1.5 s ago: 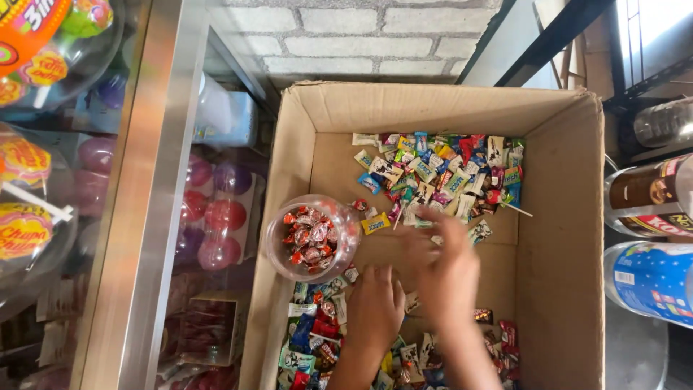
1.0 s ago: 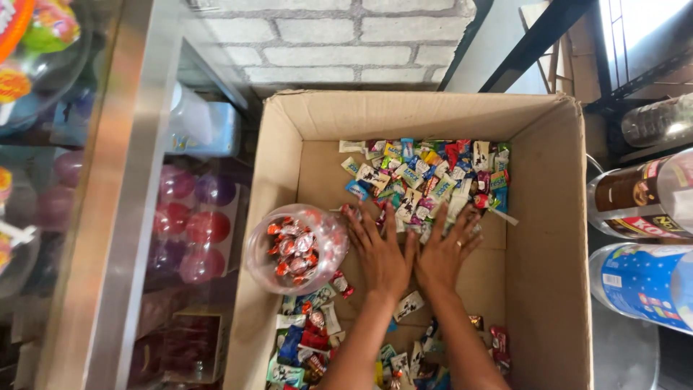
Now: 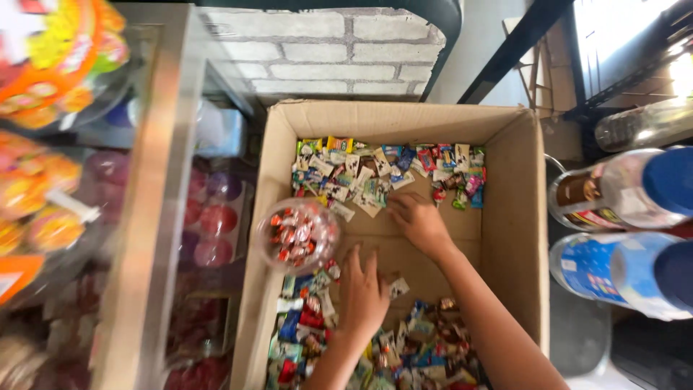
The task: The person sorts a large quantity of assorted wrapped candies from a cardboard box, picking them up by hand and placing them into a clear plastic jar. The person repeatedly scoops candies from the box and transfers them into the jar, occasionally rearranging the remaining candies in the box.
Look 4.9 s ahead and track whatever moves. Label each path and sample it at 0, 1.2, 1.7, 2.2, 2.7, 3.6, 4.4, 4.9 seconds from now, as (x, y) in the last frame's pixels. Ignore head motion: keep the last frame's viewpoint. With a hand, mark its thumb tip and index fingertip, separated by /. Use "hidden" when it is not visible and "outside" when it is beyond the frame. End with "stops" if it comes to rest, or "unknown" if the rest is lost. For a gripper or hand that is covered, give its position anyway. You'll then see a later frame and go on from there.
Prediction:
handful of mixed candies: hidden hidden outside (424, 387) outside outside (448, 355) (413, 227)
left hand: (381, 278)/(371, 250) outside/(377, 384) outside/(418, 379) outside/(431, 370) outside/(396, 382) (411, 381)/(439, 360) (407, 320)/(427, 296) (376, 219)/(400, 194)
right hand: (390, 211)/(393, 198) (424, 366)/(457, 329) outside/(439, 352) outside/(430, 355) outside/(455, 372) outside/(432, 388) (512, 355)/(481, 303) (481, 221)/(452, 199)

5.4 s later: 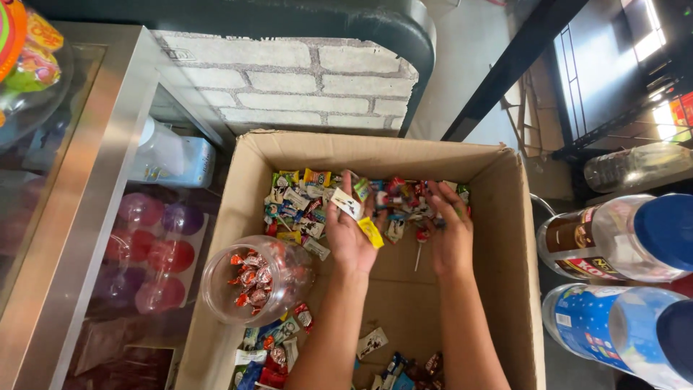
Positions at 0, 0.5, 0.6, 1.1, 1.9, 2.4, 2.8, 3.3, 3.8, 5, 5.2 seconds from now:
left hand: (330, 199)/(347, 175) (312, 174)/(321, 152) (319, 172)/(319, 158) (358, 316)/(350, 297) outside outside outside/(398, 380) outside/(420, 382) outside (346, 307)/(322, 282) (401, 374)/(437, 358)
right hand: (440, 201)/(441, 184) (433, 245)/(431, 234) (400, 286)/(401, 274) (385, 384)/(376, 349) outside outside/(428, 388) outside outside/(429, 381) outside/(439, 388) outside/(456, 386) outside/(468, 361)

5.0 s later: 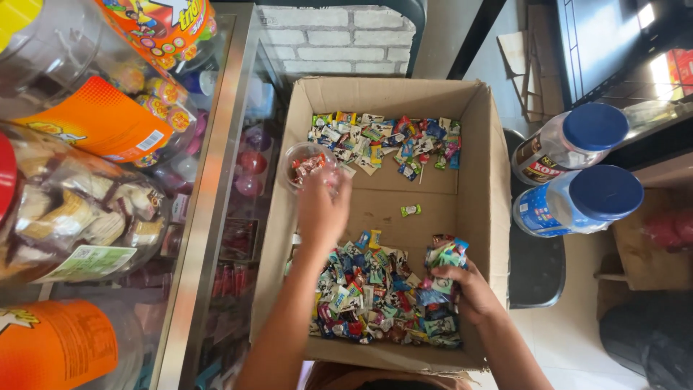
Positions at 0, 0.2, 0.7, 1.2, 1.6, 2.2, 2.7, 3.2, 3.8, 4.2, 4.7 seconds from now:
handful of mixed candies: (446, 263) (442, 250) (435, 240) (441, 241) (448, 248) (432, 275) (429, 274) (403, 232) hidden hidden hidden
red-orange wrapped lollipop: hidden hidden hidden hidden hidden (448, 288) (352, 188) hidden hidden hidden hidden
left hand: (348, 173)/(333, 164) (387, 226)/(417, 226) (399, 221)/(412, 212) (421, 239)/(415, 237) (430, 260)/(424, 263) (449, 291)/(438, 279) (358, 196)/(341, 189) (335, 202)/(321, 190) (365, 234)/(361, 227) (381, 229)/(380, 201) (384, 271)/(387, 252)
right hand: (437, 276)/(433, 251) (438, 254)/(440, 227) (453, 234)/(446, 213) (453, 238)/(447, 220) (455, 244)/(449, 227) (439, 263)/(415, 256) (440, 263)/(417, 256) (412, 216)/(396, 212) (445, 200)/(433, 202) (414, 216)/(417, 202) (416, 264)/(419, 253)

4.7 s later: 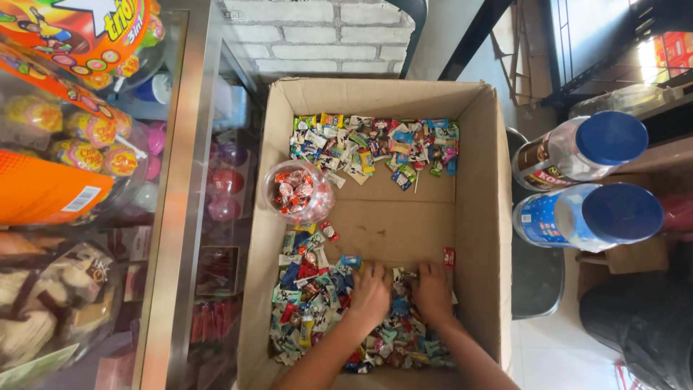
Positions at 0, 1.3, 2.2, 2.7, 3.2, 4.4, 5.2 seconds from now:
handful of mostly white candies: hidden (384, 327) (375, 344) (365, 331) (366, 322) (317, 292) (404, 241)
left hand: (384, 290)/(386, 268) (386, 339)/(384, 316) (362, 320)/(377, 316) (346, 305)/(368, 305) (349, 308)/(376, 318) (296, 281)/(309, 280) (379, 221)/(403, 209)
right hand: (418, 279)/(420, 266) (396, 376)/(389, 315) (395, 353)/(393, 342) outside/(407, 377) (368, 378)/(355, 359) (322, 212)/(321, 198) (460, 301)/(435, 294)

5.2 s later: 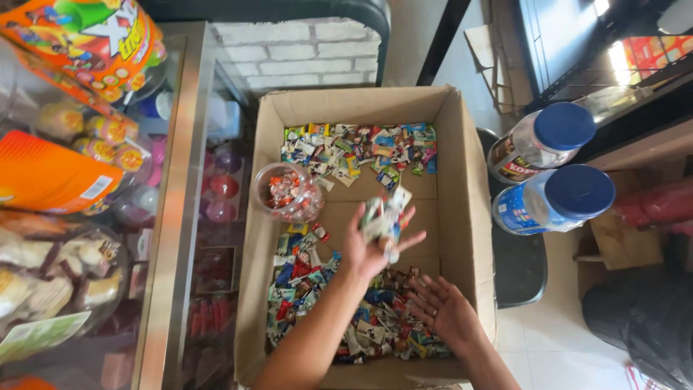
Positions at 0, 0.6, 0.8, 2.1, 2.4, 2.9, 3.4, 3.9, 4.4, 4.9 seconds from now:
handful of blue and yellow candies: hidden hidden hidden (365, 322) (363, 323) (360, 308) (375, 314) (379, 308) (382, 317) (326, 263)
handful of candies and lollipops: hidden hidden hidden (425, 335) (428, 337) (421, 328) (412, 315) (411, 309) (426, 296) (425, 295)
left hand: (361, 205)/(382, 194) (358, 183)/(363, 178) (374, 304)/(368, 273) (370, 315)/(379, 306) (359, 312)/(375, 295) (352, 288)/(373, 276) (364, 287)/(391, 284) (375, 286)/(389, 285) (405, 308)/(406, 310) (324, 239)/(336, 246)
right hand: (444, 281)/(421, 278) (407, 314)/(412, 293) (396, 324)/(408, 282) (412, 345)/(398, 315) (415, 342)/(401, 310) (414, 332)/(406, 309) (409, 328)/(406, 296) (410, 323)/(400, 300) (419, 299)/(411, 282) (420, 297)/(413, 283)

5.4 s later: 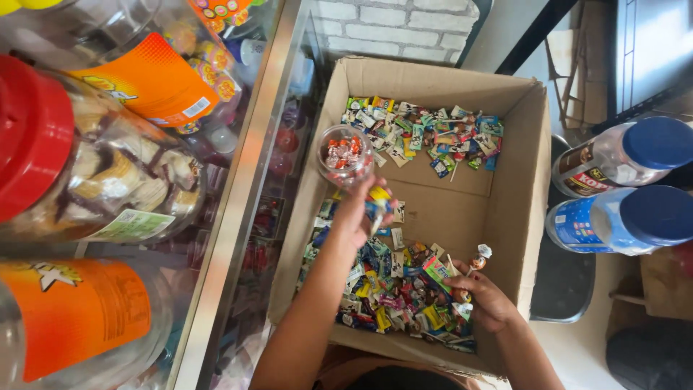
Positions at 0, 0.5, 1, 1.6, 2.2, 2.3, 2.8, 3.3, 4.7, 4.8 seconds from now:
handful of blue and yellow candies: (377, 206) (413, 190) hidden hidden hidden hidden hidden hidden hidden hidden
handful of candies and lollipops: (455, 278) (457, 215) (454, 187) (436, 212) (410, 155) (411, 119) hidden hidden hidden hidden
handful of mixed candies: hidden hidden hidden hidden hidden hidden (412, 269) (409, 295) (386, 254) (374, 225)
left hand: (372, 175)/(384, 185) (393, 160)/(417, 172) (412, 168)/(422, 177) (410, 190)/(403, 188) (324, 171)/(303, 158) (326, 182)/(306, 169) (402, 289)/(405, 251) (405, 306)/(405, 283) (345, 230)/(370, 223) (332, 212)/(356, 200)
right hand: (449, 280)/(444, 266) (450, 210)/(448, 202) (454, 186)/(447, 181) (435, 209)/(433, 205) (415, 140)/(407, 142) (425, 123)/(421, 122) (409, 275)/(415, 246) (407, 298)/(408, 286) (422, 235)/(408, 233) (411, 207)/(396, 208)

